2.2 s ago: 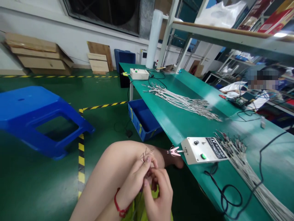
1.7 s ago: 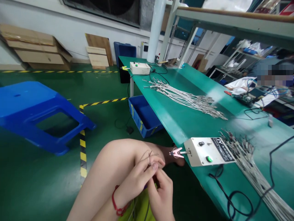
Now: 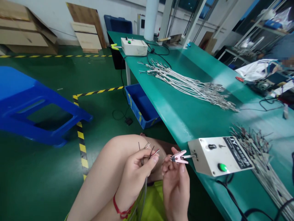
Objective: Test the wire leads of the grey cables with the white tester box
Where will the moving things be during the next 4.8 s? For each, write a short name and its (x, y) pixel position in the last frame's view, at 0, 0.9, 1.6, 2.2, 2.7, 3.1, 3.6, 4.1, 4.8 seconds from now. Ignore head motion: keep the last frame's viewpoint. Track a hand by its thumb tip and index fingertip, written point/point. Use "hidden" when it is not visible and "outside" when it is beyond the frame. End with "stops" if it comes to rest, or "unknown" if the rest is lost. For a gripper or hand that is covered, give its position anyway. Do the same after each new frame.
grey cables with coloured wire leads: hidden (153, 180) (154, 181) (155, 180) (153, 185) (147, 191) (147, 205) (145, 205) (145, 198)
right hand: (179, 162)/(174, 152) (188, 157)/(179, 153) (189, 158)/(180, 152) (186, 166)/(173, 164) (204, 169)/(225, 165) (183, 178)/(189, 171) (172, 175)/(171, 174) (171, 175)/(175, 170) (169, 173)/(171, 173)

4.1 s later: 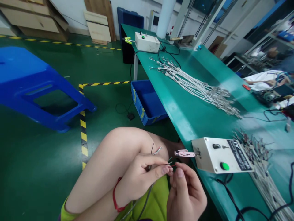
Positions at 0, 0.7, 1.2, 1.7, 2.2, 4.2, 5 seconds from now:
grey cables with coloured wire leads: (150, 190) (150, 184) (151, 175) (152, 167) (156, 166) (152, 174) (146, 194)
left hand: (170, 167)/(173, 175) (169, 163)/(166, 172) unknown
right hand: (174, 167)/(178, 164) (173, 165)/(174, 165) (191, 156)/(181, 152) (192, 156)/(184, 148) (191, 157)/(184, 149) (173, 169)/(176, 165) (174, 163)/(171, 166)

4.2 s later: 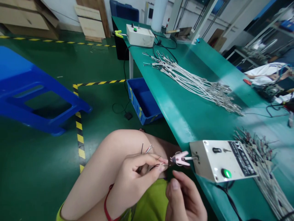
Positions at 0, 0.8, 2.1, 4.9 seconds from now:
grey cables with coloured wire leads: (143, 187) (136, 214) (142, 189) (143, 189)
left hand: (162, 166)/(163, 171) (169, 188)/(167, 189) (160, 162)/(161, 165) (164, 166)/(167, 169)
right hand: (169, 178)/(173, 172) (170, 173)/(166, 176) (177, 172)/(171, 169) unknown

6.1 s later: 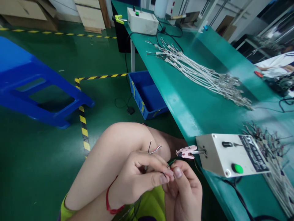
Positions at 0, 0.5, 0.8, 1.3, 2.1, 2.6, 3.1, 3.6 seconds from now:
grey cables with coloured wire leads: (142, 195) (142, 193) (144, 190) (142, 189) (150, 176) (155, 174) stops
left hand: (171, 177)/(175, 178) (172, 172)/(175, 174) (174, 173)/(173, 174) (169, 162)/(170, 163) (168, 153)/(171, 154) (170, 155)/(174, 157) stops
right hand: (175, 166)/(172, 169) (171, 177)/(181, 167) (165, 170)/(171, 168) (173, 170)/(178, 169) (195, 158)/(187, 145) (196, 154)/(188, 147) stops

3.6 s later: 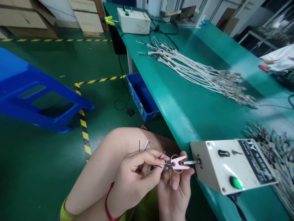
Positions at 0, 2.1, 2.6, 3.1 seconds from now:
grey cables with coloured wire leads: (140, 192) (135, 197) (131, 201) (132, 211)
left hand: (159, 166)/(164, 170) (158, 164)/(162, 170) (154, 169)/(159, 175) (157, 185)/(164, 193)

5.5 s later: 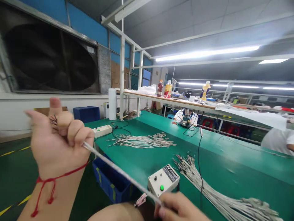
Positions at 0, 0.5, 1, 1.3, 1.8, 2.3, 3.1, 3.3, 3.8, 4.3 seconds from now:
grey cables with coloured wire leads: (120, 173) (137, 137) hidden hidden hidden hidden hidden hidden hidden hidden
left hand: (35, 108)/(64, 101) (114, 129)/(117, 131) (142, 147)/(142, 138) (143, 147)/(142, 136) (141, 142)/(141, 137) (141, 142)/(140, 136) (140, 141)/(139, 137) (140, 141)/(139, 136) (137, 163)/(138, 165) (132, 165)/(135, 169)
right hand: (158, 188)/(156, 197) (154, 141)/(154, 138) (158, 147)/(157, 138) (155, 148)/(154, 134) (153, 142)/(153, 139) (158, 138)/(157, 134) (153, 142)/(152, 139) (159, 140)/(158, 137) (223, 206)/(221, 201) (215, 209)/(214, 202)

